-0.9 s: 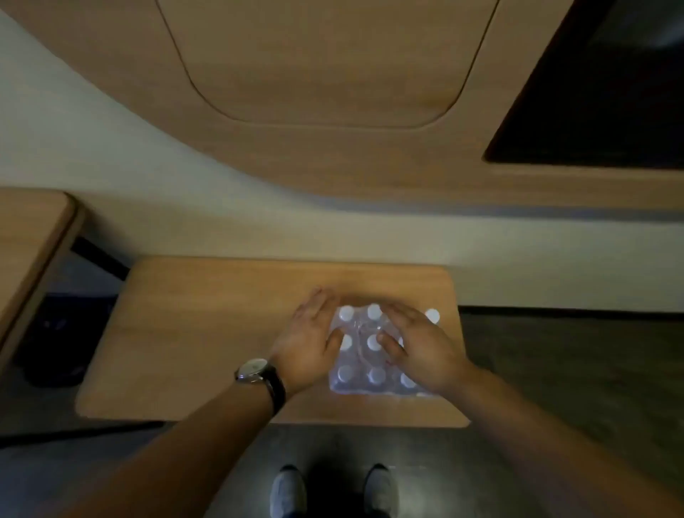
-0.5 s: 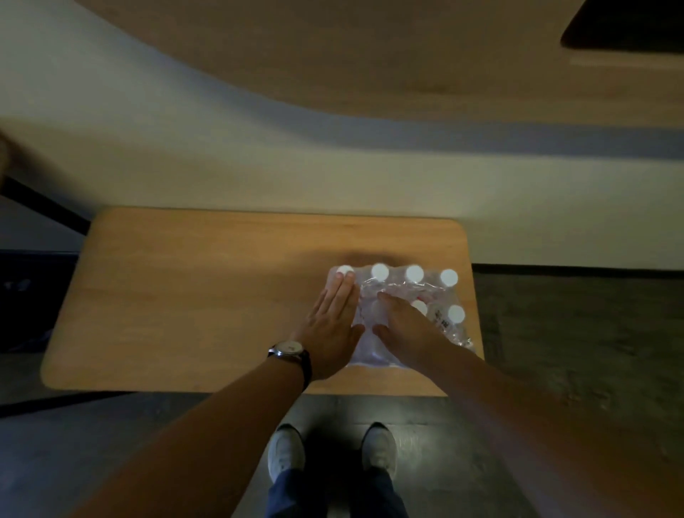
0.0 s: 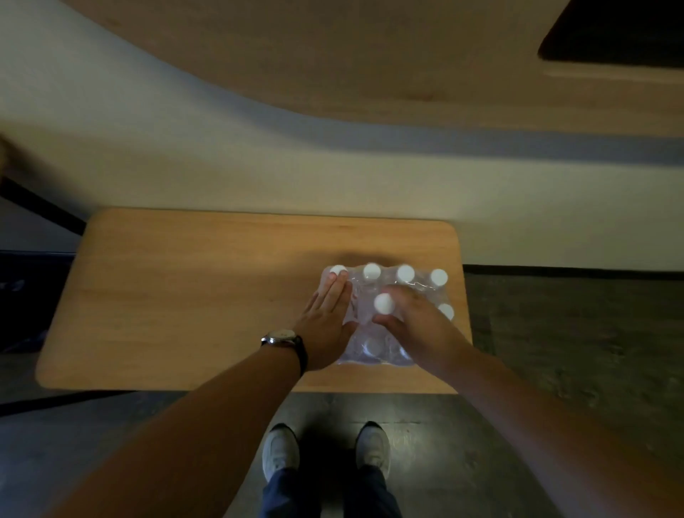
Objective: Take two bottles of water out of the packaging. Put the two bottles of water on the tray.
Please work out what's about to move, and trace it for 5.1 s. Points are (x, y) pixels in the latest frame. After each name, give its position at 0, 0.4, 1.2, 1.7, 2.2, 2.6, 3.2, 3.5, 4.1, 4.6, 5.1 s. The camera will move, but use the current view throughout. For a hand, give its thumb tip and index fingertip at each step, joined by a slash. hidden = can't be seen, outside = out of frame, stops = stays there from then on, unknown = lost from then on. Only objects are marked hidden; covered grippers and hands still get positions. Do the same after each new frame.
clear water bottle with red and white label: (377, 319) (385, 287) (345, 304) (289, 336) outside hidden hidden hidden outside outside outside
clear water bottle with red and white label: hidden hidden (416, 301) (409, 297) outside hidden hidden outside outside outside outside
left hand: (352, 317)/(346, 279) (421, 300)/(393, 272) (372, 287)/(359, 294) (315, 309)/(308, 320) unknown
right hand: (373, 313)/(374, 294) (406, 203)/(398, 219) (428, 296)/(434, 272) (412, 194)/(397, 230) outside unknown

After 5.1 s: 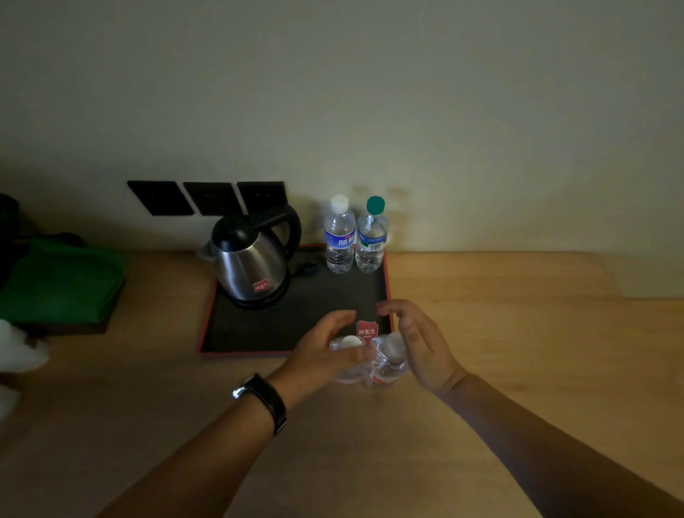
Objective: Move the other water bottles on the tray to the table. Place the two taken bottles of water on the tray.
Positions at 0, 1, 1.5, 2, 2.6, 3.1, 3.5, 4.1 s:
water bottle with blue label and white cap: (340, 235) (375, 236) (362, 262) (359, 260) (401, 254) (589, 315) (618, 345) (621, 337)
water bottle with green cap: (371, 235) (371, 235) (370, 304) (369, 295) (433, 254) (601, 346) (639, 373) (652, 372)
left hand: (376, 354)/(360, 315) (402, 206)/(399, 197) (388, 242)/(386, 242) (377, 240)/(378, 234) (432, 221)/(429, 213) (640, 299)/(637, 284) outside/(672, 311) (536, 272)/(525, 258)
right hand: (403, 308)/(381, 310) (422, 197)/(417, 199) (366, 337)/(383, 298) (367, 326)/(370, 273) (447, 234)/(456, 220) (640, 315)/(657, 309) (680, 348)/outside (531, 279)/(527, 257)

